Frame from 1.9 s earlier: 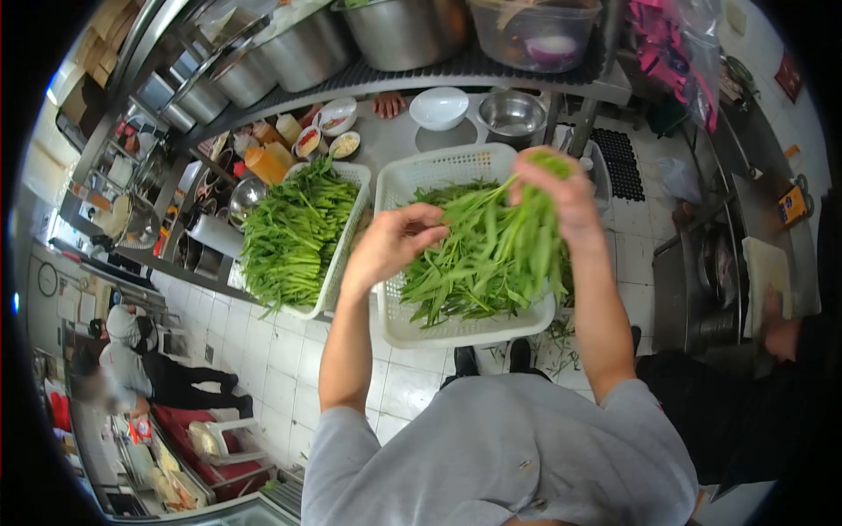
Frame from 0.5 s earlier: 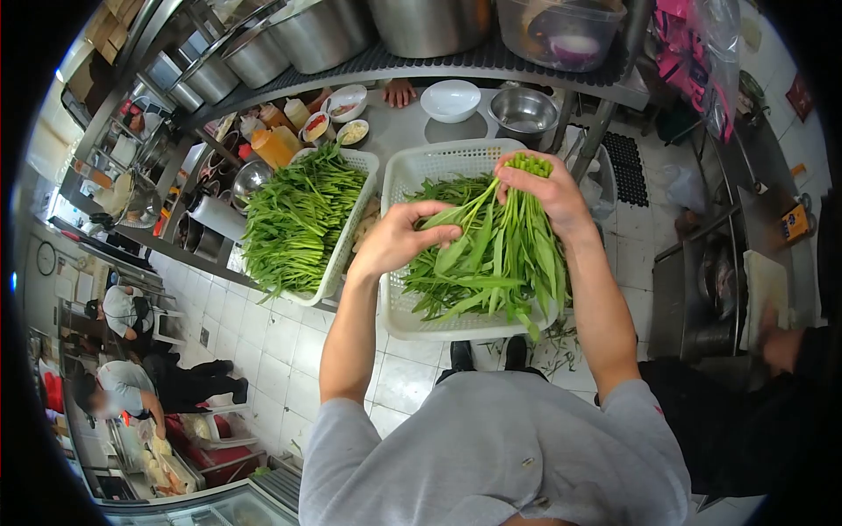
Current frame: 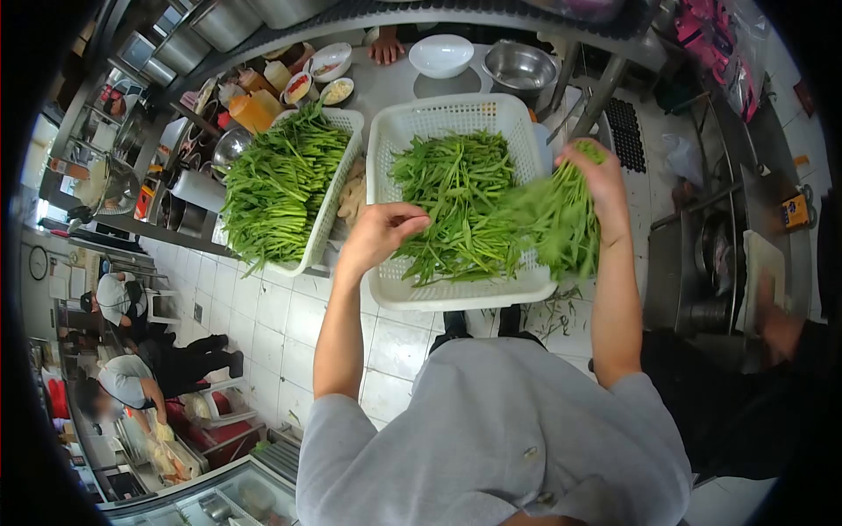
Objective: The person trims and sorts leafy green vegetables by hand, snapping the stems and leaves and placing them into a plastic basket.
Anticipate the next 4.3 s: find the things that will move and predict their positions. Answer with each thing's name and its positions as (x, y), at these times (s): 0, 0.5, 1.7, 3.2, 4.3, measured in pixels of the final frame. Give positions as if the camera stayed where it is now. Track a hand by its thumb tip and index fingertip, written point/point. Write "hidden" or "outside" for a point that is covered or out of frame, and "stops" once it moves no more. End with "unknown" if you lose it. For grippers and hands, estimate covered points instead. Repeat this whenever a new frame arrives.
thick bunch of leafy green stems: (568, 210) (575, 218) (601, 231) (567, 223) (272, 264)
left hand: (422, 224)/(422, 216) (453, 266)/(458, 255) (455, 172)/(452, 172) (382, 283)/(384, 273) (244, 307)/(173, 281)
right hand: (577, 142)/(572, 143) (596, 156)/(594, 159) (614, 181)/(612, 170) (566, 159)/(564, 164) (170, 313)/(165, 301)

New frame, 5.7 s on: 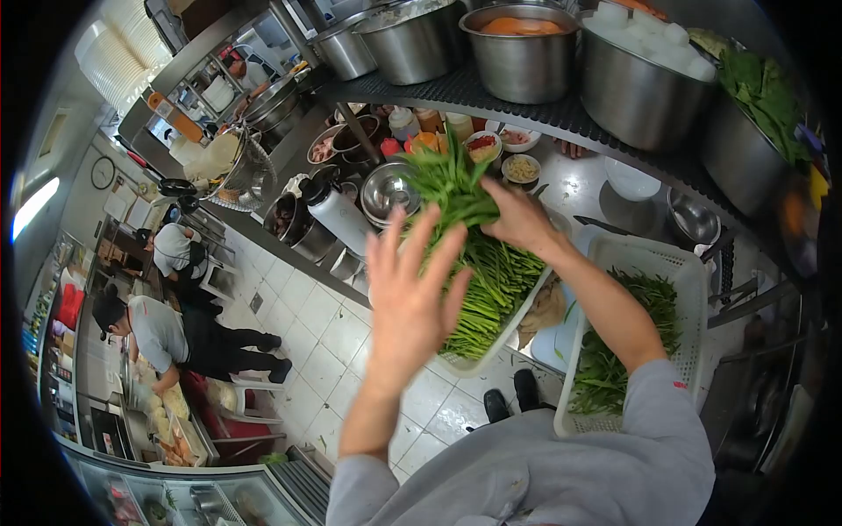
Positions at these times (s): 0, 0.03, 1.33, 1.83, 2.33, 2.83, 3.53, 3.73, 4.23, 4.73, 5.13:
thick bunch of leafy green stems: (454, 187) (456, 203) (466, 235) (478, 242) stops
left hand: (469, 278)/(468, 228) (476, 289)/(470, 243) (476, 274)/(445, 241) (405, 387)/(409, 380) (493, 409)/(499, 396) (610, 452)/(645, 425) (485, 513)/(475, 510) (482, 499)/(476, 493) (549, 446)/(549, 436) (611, 437)/(616, 426) (677, 371)/(690, 358)
right hand: (488, 232)/(478, 173) (489, 238)/(480, 183) (468, 248)/(462, 200) (588, 260)/(587, 247) (684, 378)/(676, 374) (555, 515)/(559, 500) (650, 385)/(653, 374) (650, 403)/(653, 369) (642, 379)/(650, 332) (691, 340)/(690, 323) (693, 349)/(689, 333)

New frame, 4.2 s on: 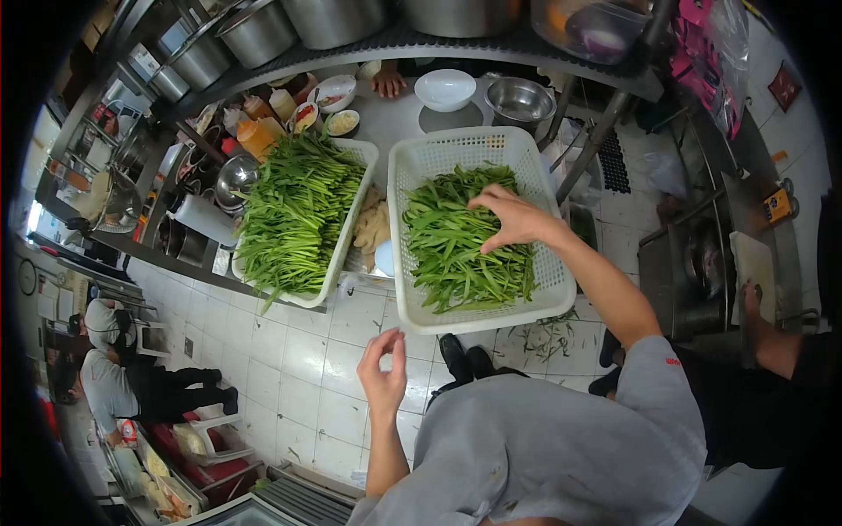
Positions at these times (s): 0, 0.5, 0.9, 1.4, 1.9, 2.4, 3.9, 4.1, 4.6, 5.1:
small bunch of leafy green stems: hidden hidden hidden hidden hidden (503, 191) (597, 222) (576, 192) (541, 209) (561, 236)
single leafy green sprig: hidden hidden (511, 193) (529, 188) hidden hidden hidden hidden hidden hidden
left hand: (401, 342)/(395, 330) (460, 312)/(460, 299) (477, 210)/(479, 189) (512, 199)/(515, 185) (493, 221)/(488, 209) (488, 198)/(484, 188) (491, 188)/(490, 186) (522, 186)/(523, 186) (535, 204)/(528, 192) (521, 237)/(517, 227)
right hand: (486, 251)/(473, 203) (514, 190)/(507, 176) (511, 194)/(501, 182) (551, 188)/(542, 177) (617, 230)/(623, 218) (522, 202)/(513, 179) (607, 196)/(597, 192) (573, 175)/(563, 166) (553, 169)/(537, 163) (582, 205)/(566, 205)

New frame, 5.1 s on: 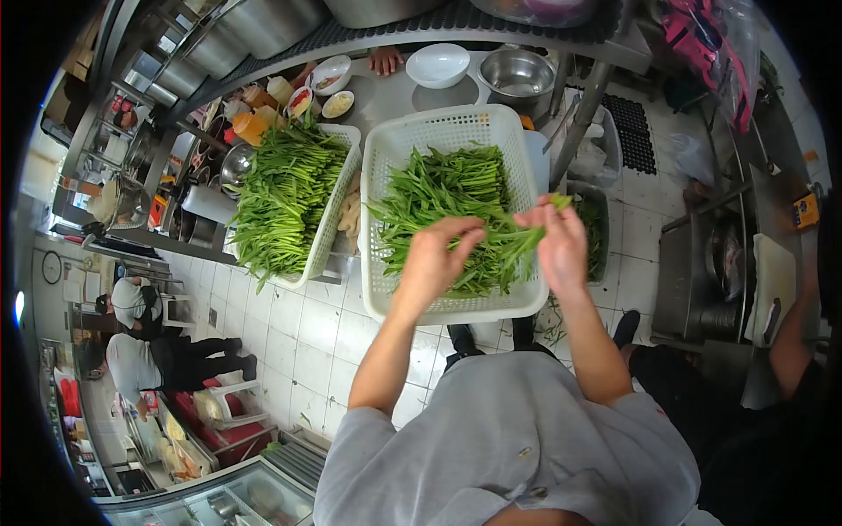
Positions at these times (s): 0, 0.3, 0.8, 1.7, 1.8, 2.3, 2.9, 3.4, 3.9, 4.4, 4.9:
small bunch of leafy green stems: (526, 233) (548, 243) (502, 203) (532, 181) (563, 195) (582, 218) (554, 208) (577, 217) (492, 220) (510, 213) (568, 215)
left hand: (477, 232)/(475, 220) (448, 221)/(449, 211) (449, 207)/(442, 198) (420, 203)/(420, 193) (455, 232)/(456, 222) (438, 232)/(436, 223) (422, 240)/(423, 231) (433, 245)/(428, 236) (429, 228)/(427, 219) (395, 218)/(397, 211) (397, 221)/(399, 216)
right hand: (553, 198)/(535, 197) (573, 192)/(540, 189) (493, 189)/(490, 180) (521, 153)/(524, 159) (568, 155)/(563, 168) (572, 180)/(566, 178) (558, 130)/(539, 151) (579, 166)/(570, 171) (466, 199)/(460, 197) (492, 176)/(487, 176) (555, 172)/(551, 174)

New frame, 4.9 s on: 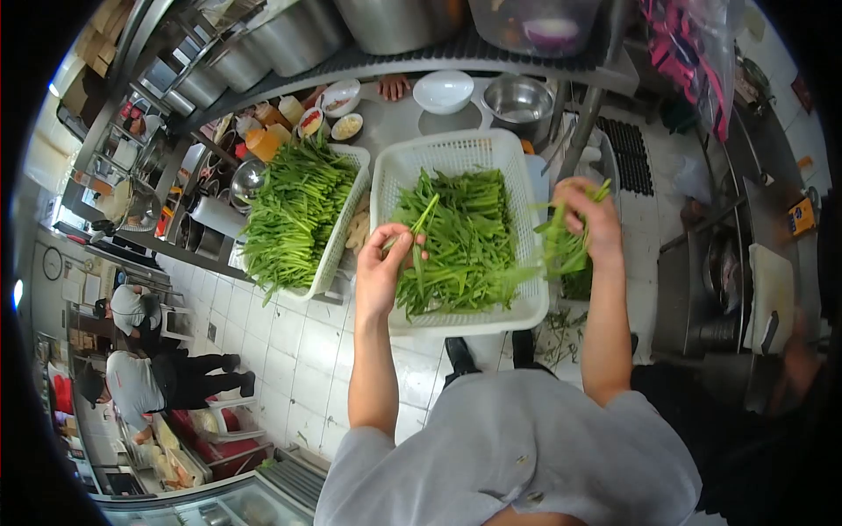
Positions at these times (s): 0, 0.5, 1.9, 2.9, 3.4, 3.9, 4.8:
small bunch of leafy green stems: (566, 230) (545, 239) (610, 286) (548, 242) (552, 234) (518, 221) (592, 225)
left hand: (408, 235)/(409, 230) (454, 227)/(459, 222) (480, 235)/(485, 227) (466, 209)/(471, 209) (419, 197)/(427, 183) (477, 195)/(483, 184) (458, 272)/(456, 265)
right hand: (553, 190)/(550, 193) (530, 206)/(531, 206) (614, 240)/(607, 239) (515, 199)/(514, 204) (532, 193)/(538, 203) (497, 175)/(495, 175) (612, 164)/(601, 170)

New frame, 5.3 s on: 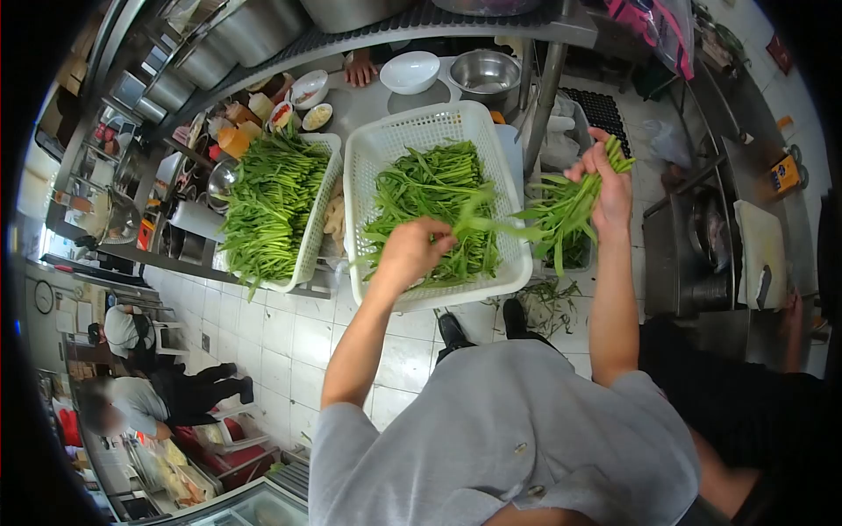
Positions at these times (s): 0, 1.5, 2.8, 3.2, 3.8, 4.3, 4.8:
small bunch of leafy green stems: (576, 197) (528, 216) (552, 222) (567, 220) (514, 170) (549, 193) (496, 197)
left hand: (452, 244)/(447, 233) (387, 229)/(381, 218) (482, 205)/(485, 199) (431, 172)/(431, 164) (385, 195)/(386, 183) (434, 221)/(441, 210) (407, 188)/(405, 180)
right hand: (596, 141)/(587, 132) (493, 187)/(489, 178) (549, 180)/(544, 182) (574, 169)/(570, 171) (508, 113)/(502, 120) (533, 152)/(535, 150) (459, 165)/(457, 160)

